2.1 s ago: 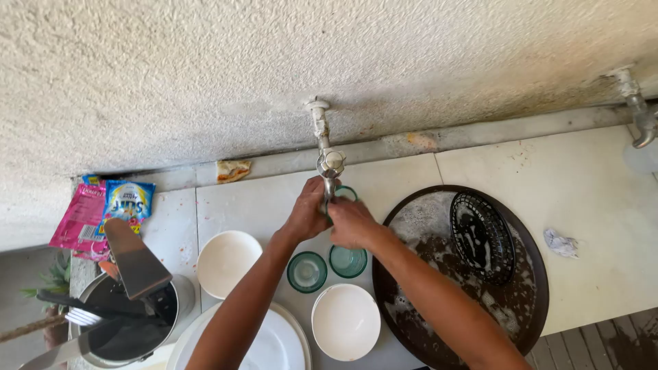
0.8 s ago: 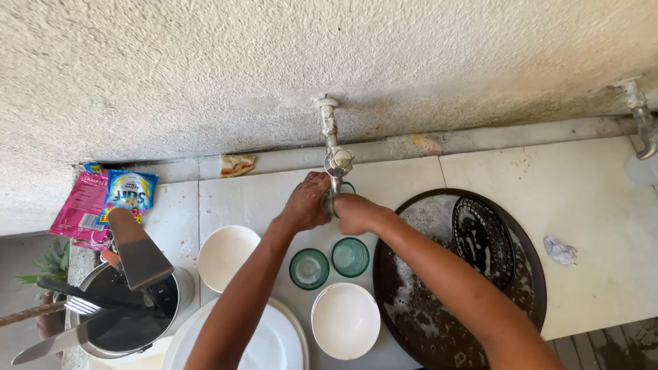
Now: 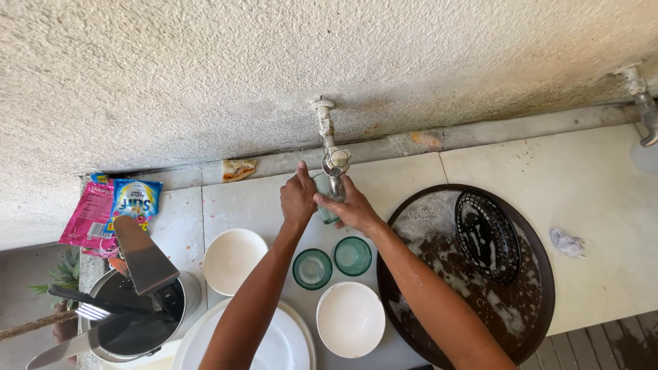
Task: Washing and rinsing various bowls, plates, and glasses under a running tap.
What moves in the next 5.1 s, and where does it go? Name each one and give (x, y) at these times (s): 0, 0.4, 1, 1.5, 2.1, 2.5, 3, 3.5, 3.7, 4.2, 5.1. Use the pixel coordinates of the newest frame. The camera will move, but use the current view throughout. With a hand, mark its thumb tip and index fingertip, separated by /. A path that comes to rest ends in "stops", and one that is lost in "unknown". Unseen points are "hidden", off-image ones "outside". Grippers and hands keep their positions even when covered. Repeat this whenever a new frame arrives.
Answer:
green-tinted drinking glass: (327, 199) (331, 194) (327, 193) (331, 199) (331, 211) (335, 201) (354, 194) (319, 203) (324, 195) (316, 199) (330, 204)
left hand: (302, 163)/(312, 187) (334, 188)/(331, 174) (335, 210)/(328, 169) (330, 214)/(332, 179) (327, 182)/(338, 193) (317, 181)/(322, 203) (334, 165)/(343, 176) (322, 208)/(331, 202) (339, 214)/(317, 190) (313, 193)/(329, 192) (310, 201)/(319, 192)
right hand: (318, 197)/(332, 177) (352, 172)/(335, 189) (354, 206)/(334, 191) (339, 222)/(334, 218) (343, 176)/(346, 193) (341, 181)/(338, 193) (380, 175)/(373, 190) (318, 161)/(324, 174) (320, 166)/(325, 177) (327, 160)/(325, 167) (324, 219)/(330, 220)

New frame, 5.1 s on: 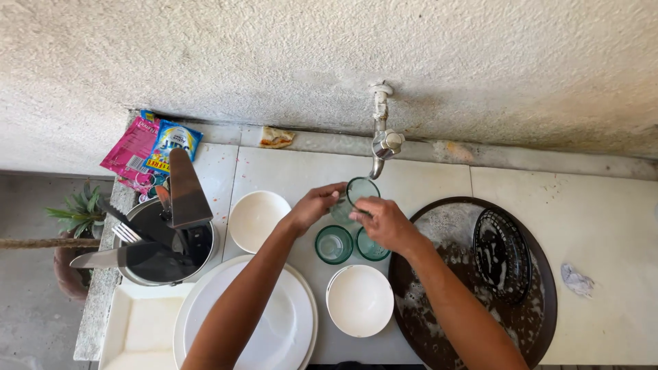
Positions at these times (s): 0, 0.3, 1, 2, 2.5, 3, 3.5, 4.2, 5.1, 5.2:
small white bowl: (259, 221) (259, 221) (253, 212) (343, 159) (365, 155) (374, 151) (369, 154) (387, 163) (380, 169) (383, 170)
left hand: (338, 193)/(346, 186) (343, 191)/(349, 195) (257, 225)/(253, 228) (330, 173)/(315, 154) (348, 147)/(353, 143) (344, 144)/(352, 144) (355, 167)/(351, 147) (381, 173)/(382, 161) (353, 141)/(362, 148) (355, 138)/(364, 146)
right hand: (354, 212)/(358, 214) (349, 226)/(352, 222) (279, 194)/(288, 193) (363, 162)/(362, 172) (363, 187)/(369, 159) (349, 200)/(348, 167) (385, 161)/(384, 151) (402, 148)/(393, 166) (390, 157)/(387, 152) (399, 160)/(395, 155)

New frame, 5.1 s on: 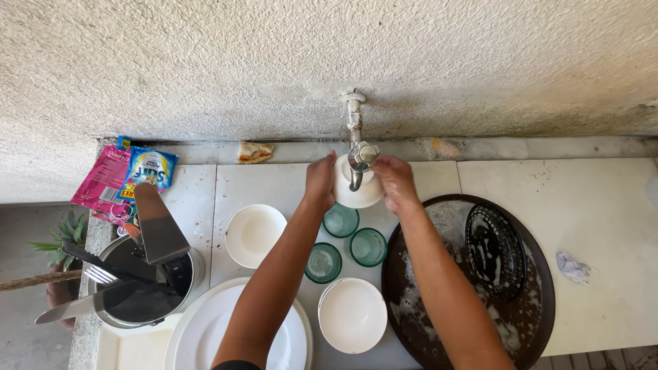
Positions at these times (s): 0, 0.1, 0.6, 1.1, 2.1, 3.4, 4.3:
small white bowl: (358, 183) (360, 184) (350, 186) (350, 199) (353, 179) (354, 188) (368, 192)
left hand: (331, 152)/(342, 158) (334, 150)/(344, 156) (342, 163)/(341, 148) (352, 172)/(349, 174) (328, 160)/(341, 153) (349, 192)/(355, 168) (348, 157)/(349, 162)
right hand: (370, 166)/(367, 161) (379, 168)/(376, 163) (367, 175)/(360, 168) (381, 191)/(372, 189) (369, 161)/(373, 153) (379, 180)/(367, 174) (400, 182)/(386, 178)

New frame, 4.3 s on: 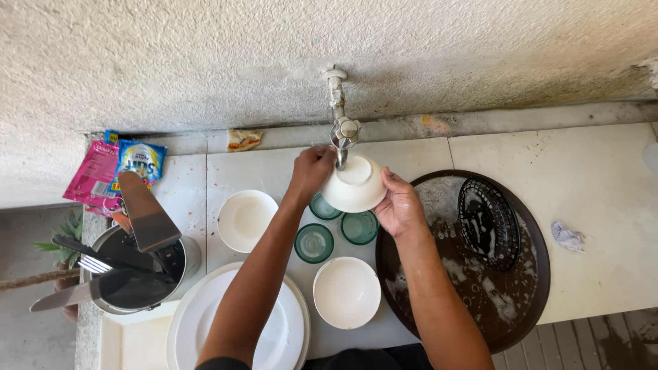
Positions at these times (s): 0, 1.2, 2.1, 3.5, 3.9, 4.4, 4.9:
small white bowl: (355, 183) (338, 307) (346, 301) (349, 321) stops
small white bowl: (248, 221) (246, 226) (253, 211) (301, 287) (287, 289) (254, 296) (229, 238)
stack of white bowls: (347, 293) (347, 293) (348, 301) (351, 321) (345, 318) stops
left hand: (333, 149)/(335, 154) (244, 212)/(246, 191) (233, 209)/(232, 191) (275, 273)/(282, 253) (263, 276)/(263, 254) (230, 286)/(229, 265) (208, 241)/(202, 221)
right hand: (387, 170)/(373, 167) (368, 345)/(352, 338) (365, 285)/(359, 261) (368, 303)/(364, 279) (375, 289)/(375, 267) (325, 244)/(333, 214) (346, 195)/(349, 182)

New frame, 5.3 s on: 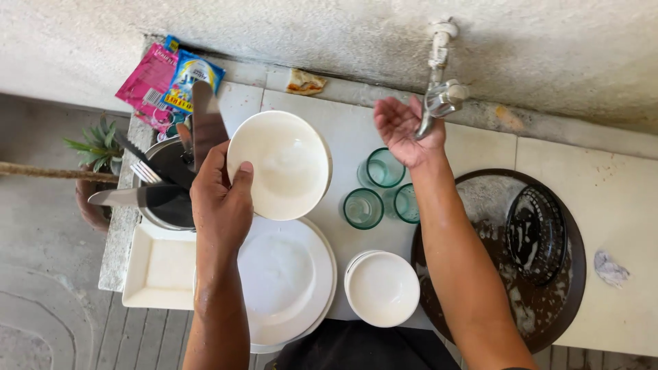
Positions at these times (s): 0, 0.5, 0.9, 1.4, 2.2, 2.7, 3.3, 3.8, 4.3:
green-tinted drinking glass: (382, 169) (382, 169) (382, 169) (382, 169) (382, 169) (382, 169) (384, 168) (378, 147) hidden
small white bowl: (279, 165) (246, 156) (246, 153) (245, 158) (243, 157) (257, 152) (255, 161) (245, 151) (378, 155)
left hand: (246, 163)/(242, 141) (209, 158)/(205, 136) (206, 155)/(204, 133) (207, 157)/(204, 134) (202, 155)/(198, 131) (221, 150)/(218, 127) (219, 153)/(216, 133) (205, 149)/(199, 126) (340, 146)/(346, 129)
right hand: (415, 96)/(392, 100) (345, 131)/(325, 142) (383, 111)/(354, 122) (430, 131)/(408, 122) (298, 124)/(275, 126) (399, 206)/(426, 166) (386, 193)/(375, 142) (372, 169)/(381, 124) (384, 161)/(400, 121)

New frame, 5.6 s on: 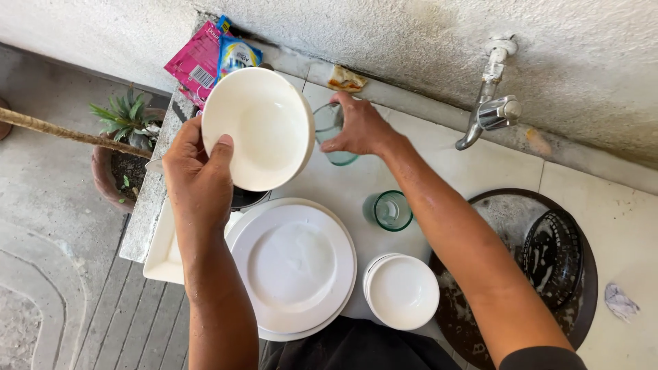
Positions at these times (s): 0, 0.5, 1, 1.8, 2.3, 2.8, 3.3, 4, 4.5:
green-tinted drinking glass: (334, 134) (311, 106) (306, 108) (299, 112) stops
green-tinted drinking glass: (389, 210) (389, 210) (378, 215) (336, 180) (305, 153) stops
green-tinted drinking glass: (445, 212) (445, 212) (445, 212) (445, 212) (431, 209) (344, 188) stops
small white bowl: (257, 129) (266, 134) (303, 126) (287, 159) (341, 168) (280, 234) (377, 215) (420, 160) (419, 167)
left hand: (228, 135)/(227, 118) (235, 137)/(232, 118) (271, 125)/(271, 105) (251, 156)/(252, 134) (308, 162)/(308, 140) (248, 240)/(243, 215) (341, 205)/(337, 180) (395, 144)/(402, 144) (404, 144)/(407, 146)
right hand: (327, 150)/(337, 104) (294, 130)/(316, 84) (378, 233)/(368, 192) (296, 173)/(296, 142) (422, 229)/(438, 185) (342, 209)/(335, 166) (442, 196)/(420, 180) (422, 177)/(426, 153) (429, 208)/(424, 187)

